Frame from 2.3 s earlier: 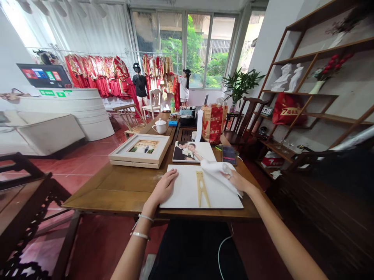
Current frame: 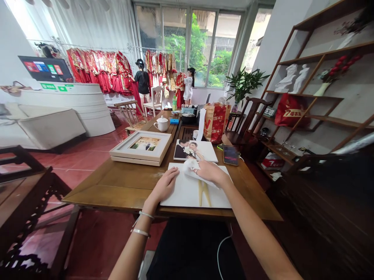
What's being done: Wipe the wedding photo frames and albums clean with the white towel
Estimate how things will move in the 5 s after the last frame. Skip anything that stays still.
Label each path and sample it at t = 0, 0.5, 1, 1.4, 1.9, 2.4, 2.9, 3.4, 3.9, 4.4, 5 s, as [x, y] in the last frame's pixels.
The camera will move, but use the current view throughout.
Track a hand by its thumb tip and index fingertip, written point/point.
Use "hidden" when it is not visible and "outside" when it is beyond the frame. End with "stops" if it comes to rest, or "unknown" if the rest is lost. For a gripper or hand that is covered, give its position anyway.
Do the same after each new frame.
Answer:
folded white towel: [200, 170] [192, 206] [195, 178] [204, 205] [199, 173] [212, 193] [206, 186] [224, 175] [226, 192] [227, 171] [227, 197]
right hand: [192, 169]/[192, 168] [178, 231]/[173, 199] [175, 181]/[177, 166] [200, 233]/[178, 209] [192, 183]/[184, 168] [211, 200]/[202, 185] [207, 201]/[188, 182] [219, 181]/[212, 168] [229, 213]/[206, 190] [220, 178]/[214, 165] [227, 207]/[218, 190]

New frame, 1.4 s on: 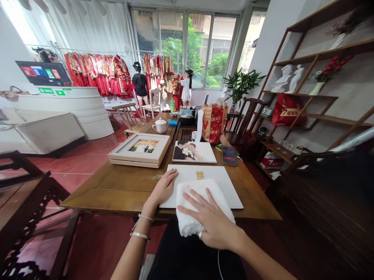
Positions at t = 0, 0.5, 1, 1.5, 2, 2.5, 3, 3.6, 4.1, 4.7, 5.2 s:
folded white towel: [202, 205] [197, 174] [210, 193] [204, 187] [222, 175] [224, 192] [225, 171] [225, 197] [207, 172] [214, 182] [198, 175]
right hand: [198, 234]/[176, 210] [191, 184]/[182, 169] [210, 200]/[201, 185] [206, 201]/[186, 183] [217, 181]/[210, 169] [228, 213]/[204, 191] [218, 178]/[212, 166] [225, 207]/[217, 190] [203, 178]/[197, 166] [213, 188]/[206, 178] [191, 187]/[184, 174]

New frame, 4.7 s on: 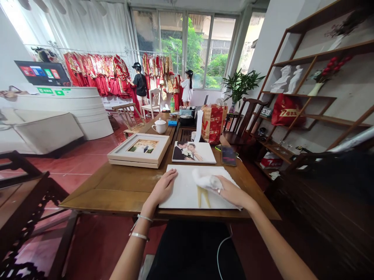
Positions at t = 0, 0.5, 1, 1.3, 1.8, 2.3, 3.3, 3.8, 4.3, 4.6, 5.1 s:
folded white towel: [214, 183] [198, 175] [205, 189] [193, 181] [201, 182] [193, 189] [188, 168] [200, 172] [198, 191] [205, 173] [208, 192]
right hand: [213, 188]/[206, 179] [191, 188]/[184, 174] [205, 207]/[189, 187] [182, 196]/[179, 176] [203, 191]/[194, 180] [182, 207]/[177, 186] [182, 174]/[181, 172] [193, 181]/[187, 168] [198, 210]/[182, 191] [199, 182]/[191, 169] [221, 214]/[194, 193]

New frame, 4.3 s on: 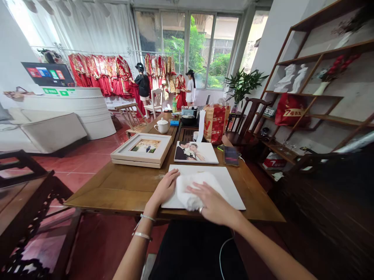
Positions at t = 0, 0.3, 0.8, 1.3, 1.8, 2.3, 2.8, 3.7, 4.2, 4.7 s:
folded white towel: [200, 191] [207, 174] [211, 192] [211, 177] [214, 198] [222, 181] [231, 193] [238, 208] [218, 173] [223, 198]
right hand: [201, 211]/[184, 191] [202, 183]/[194, 170] [224, 215]/[197, 194] [202, 189]/[195, 173] [234, 224]/[203, 201] [220, 196]/[205, 177] [239, 213]/[215, 192] [248, 241]/[217, 208] [214, 182]/[203, 169] [227, 220]/[205, 195]

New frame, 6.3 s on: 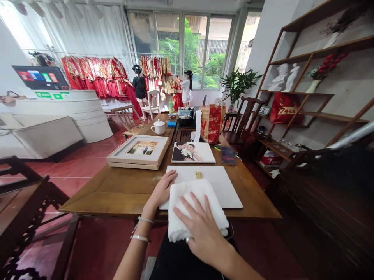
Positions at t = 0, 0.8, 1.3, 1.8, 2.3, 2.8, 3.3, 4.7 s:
folded white towel: [195, 208] [197, 201] [183, 169] [217, 171] [193, 180] [206, 191] [198, 179] [218, 193]
right hand: [190, 236]/[173, 209] [191, 220]/[178, 201] [178, 168]/[172, 167] [212, 175]/[205, 167] [187, 197]/[175, 182] [217, 206]/[201, 188] [195, 194]/[181, 178] [230, 213]/[203, 195]

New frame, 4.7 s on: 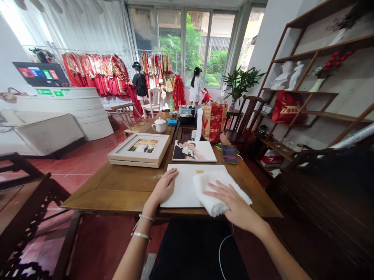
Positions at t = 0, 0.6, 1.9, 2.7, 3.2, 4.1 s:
folded white towel: [220, 192] [226, 189] [220, 180] [214, 194] [203, 175] [209, 171]
right hand: [232, 213]/[204, 194] [231, 211]/[208, 187] [221, 194]/[205, 177] [226, 217]/[200, 195] [196, 188]/[188, 173] [202, 180]/[194, 167]

